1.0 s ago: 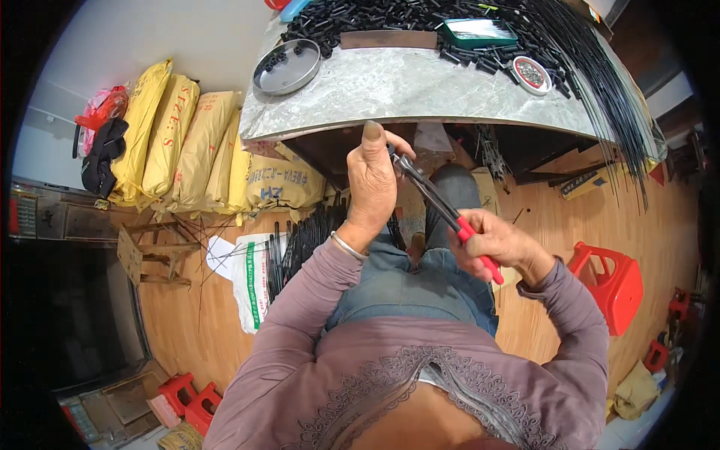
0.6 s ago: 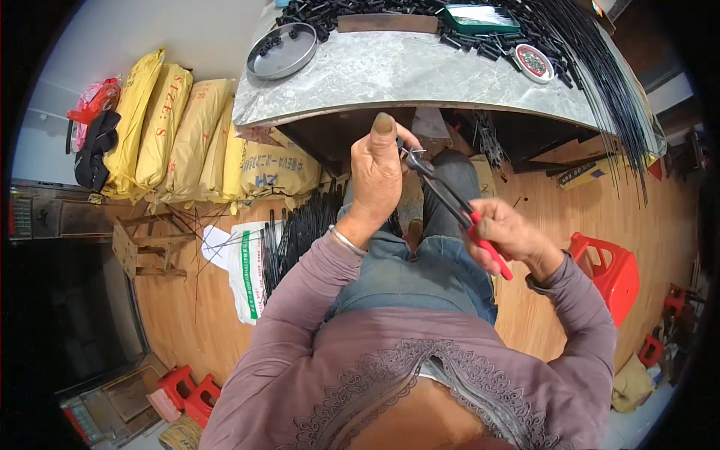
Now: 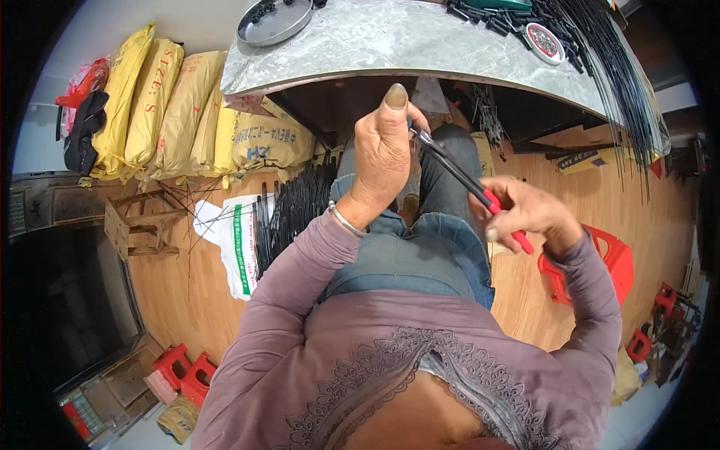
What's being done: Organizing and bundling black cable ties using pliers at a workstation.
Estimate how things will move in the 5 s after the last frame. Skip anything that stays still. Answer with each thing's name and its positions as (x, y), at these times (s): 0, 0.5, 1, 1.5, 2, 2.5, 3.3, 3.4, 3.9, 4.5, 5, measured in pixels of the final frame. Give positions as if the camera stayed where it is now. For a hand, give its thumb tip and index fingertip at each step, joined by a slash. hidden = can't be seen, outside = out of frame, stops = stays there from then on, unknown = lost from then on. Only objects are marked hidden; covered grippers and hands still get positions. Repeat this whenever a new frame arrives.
red-handled pliers: (468, 186) (454, 188) (451, 193) (538, 34) (525, 25) (561, 11) (436, 83) (433, 81) (419, 72) (420, 102) (424, 104)
capped bundle of black ties: (403, 180) (399, 180) (401, 181) (409, 173) (406, 164) (411, 169) (382, 182) (381, 180) (397, 191) (380, 180) (382, 181)
left hand: (395, 89)/(423, 133) (385, 83)/(421, 133) (391, 80)/(425, 134) (374, 77)/(411, 122) (371, 75)/(404, 116) (377, 83)/(422, 115) (371, 106)/(403, 90) (367, 108)/(400, 89) (385, 134)/(381, 85) (349, 105)/(379, 80) (358, 106)/(389, 83)
right hand: (491, 227)/(481, 221) (464, 199)/(447, 215) (448, 201)/(460, 237) (549, 52)/(550, 48) (537, 38)/(541, 37) (551, 25)/(550, 28) (413, 82)/(407, 108) (411, 86)/(405, 109) (395, 84)/(399, 88) (394, 104)/(392, 121) (396, 106)/(391, 113)

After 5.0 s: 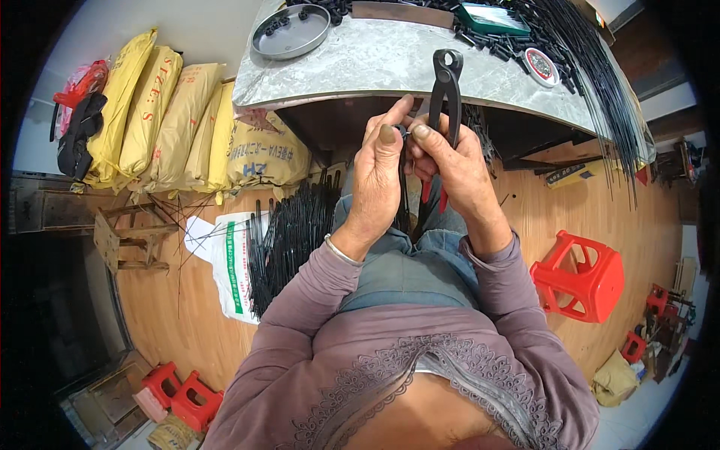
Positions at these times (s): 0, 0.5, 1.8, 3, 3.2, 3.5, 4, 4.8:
red-handled pliers: (442, 126) (447, 128) (469, 190) (451, 66) (463, 63) stops
capped bundle of black ties: (404, 197) (406, 199) (414, 211) (240, 86) (254, 207) (279, 244) hidden hidden
loose bunch of black ties: hidden hidden hidden hidden hidden hidden (599, 82) (622, 5)
left hand: (386, 125)/(409, 105) (392, 126)/(414, 106) (409, 114)/(429, 160) (81, 48)/(130, 6) (212, 119)/(224, 112) (283, 207)/(270, 207) (305, 191)/(287, 183) (480, 111)/(488, 121)
right hand: (419, 127)/(412, 133) (424, 128)/(416, 134) (452, 204)/(466, 216) (427, 76)/(450, 69) (425, 70)/(453, 58) (504, 51)/(516, 40) (597, 85)/(600, 84) (631, 16)/(637, 22)

